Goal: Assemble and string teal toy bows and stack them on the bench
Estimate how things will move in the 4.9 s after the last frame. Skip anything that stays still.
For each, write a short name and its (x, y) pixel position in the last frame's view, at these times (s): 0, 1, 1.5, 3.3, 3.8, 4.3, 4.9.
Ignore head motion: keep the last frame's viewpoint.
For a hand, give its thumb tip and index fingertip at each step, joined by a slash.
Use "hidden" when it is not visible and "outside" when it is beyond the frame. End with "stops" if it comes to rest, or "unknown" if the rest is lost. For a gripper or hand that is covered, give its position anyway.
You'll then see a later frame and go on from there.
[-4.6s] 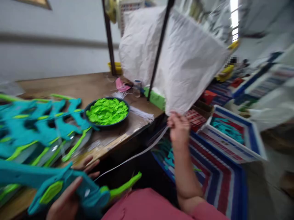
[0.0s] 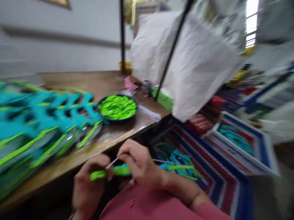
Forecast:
teal and green toy bow: (126, 170) (111, 171) (107, 174) hidden hidden (126, 180) (121, 182)
white bowstring: (115, 161) (105, 195) (102, 201) hidden hidden (157, 156) (151, 156)
left hand: (79, 173)/(102, 170) (93, 173)/(101, 193) (91, 176)/(100, 197) unknown
right hand: (120, 157)/(118, 165) (118, 185)/(109, 192) (114, 189)/(107, 199) unknown

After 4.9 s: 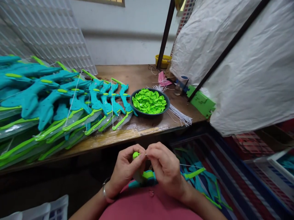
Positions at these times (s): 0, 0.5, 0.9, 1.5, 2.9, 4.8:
teal and green toy bow: (148, 177) (147, 174) (148, 174) (149, 174) (82, 94) (95, 93)
white bowstring: (185, 165) (187, 166) (182, 163) (185, 163) (89, 94) (94, 104)
left hand: (145, 154)/(144, 161) (144, 157)/(145, 163) (145, 155)/(143, 162) (144, 155)/(145, 162) (66, 113)/(73, 119) unknown
right hand: (150, 155)/(146, 158) (149, 159)/(146, 161) (152, 157)/(149, 161) (146, 159)/(143, 158) (159, 160)/(155, 166) (137, 165)/(139, 163)

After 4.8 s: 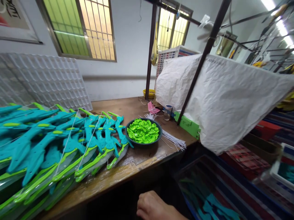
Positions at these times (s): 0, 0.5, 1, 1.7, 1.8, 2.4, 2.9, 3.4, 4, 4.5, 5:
teal and green toy bow: hidden hidden (100, 160) (178, 198) (184, 197) outside (162, 197) (170, 188) (136, 171) (129, 167) (130, 166)
small green plastic cap: hidden hidden hidden hidden hidden hidden hidden hidden hidden (154, 137) (149, 144)
right hand: (139, 216)/(141, 213) (140, 217)/(141, 214) (147, 211)/(141, 203) (192, 158)/(173, 152) (198, 156)/(175, 147) (166, 168)/(148, 163) (186, 147)/(170, 144) (198, 132)/(187, 133) (168, 144)/(168, 141) (150, 133)/(151, 131) (148, 142)/(148, 142)

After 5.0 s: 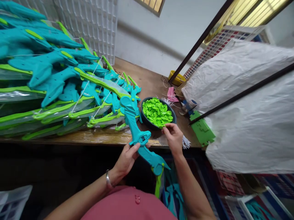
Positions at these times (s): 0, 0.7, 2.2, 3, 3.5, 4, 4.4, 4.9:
teal and green toy bow: (141, 139) (153, 154) (160, 159) (161, 164) (159, 164) (159, 161) (161, 157) (151, 162)
small green plastic cap: (164, 128) (158, 157) (163, 164) (164, 171) (164, 171) (160, 167) (161, 162) (148, 164)
left hand: (141, 143)/(145, 140) (154, 160)/(155, 151) (163, 167)/(163, 157) (164, 173)/(163, 165) (163, 174)/(164, 165) (162, 169)/(162, 165) (162, 164)/(162, 158) (151, 153)/(153, 151)
right hand: (163, 126)/(163, 126) (157, 164)/(156, 162) (172, 176)/(164, 172) (171, 170)/(170, 156) (169, 171)/(170, 154) (164, 165)/(165, 161) (163, 162)/(167, 158) (171, 132)/(167, 131)

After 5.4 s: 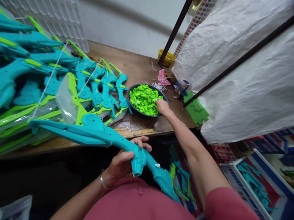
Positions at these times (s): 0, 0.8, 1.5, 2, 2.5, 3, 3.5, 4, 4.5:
teal and green toy bow: (138, 156) (144, 170) (152, 167) (150, 168) (146, 176) (146, 176) (145, 181) (151, 177) (150, 167)
small green plastic cap: (157, 101) (152, 171) (157, 170) (155, 172) (149, 183) (149, 184) (148, 189) (157, 179) (151, 173)
left hand: (133, 155)/(142, 148) (145, 174)/(148, 162) (153, 169)/(150, 159) (154, 175)/(149, 160) (150, 190)/(148, 173) (151, 190)/(150, 174) (150, 192)/(150, 180) (156, 182)/(157, 164) (149, 167)/(147, 164)
right hand: (152, 106)/(154, 104) (152, 178)/(151, 165) (157, 176)/(158, 166) (157, 178)/(154, 170) (146, 189)/(150, 174) (148, 184)/(152, 179) (147, 186)/(152, 183) (155, 173)/(151, 166) (169, 126)/(168, 126)

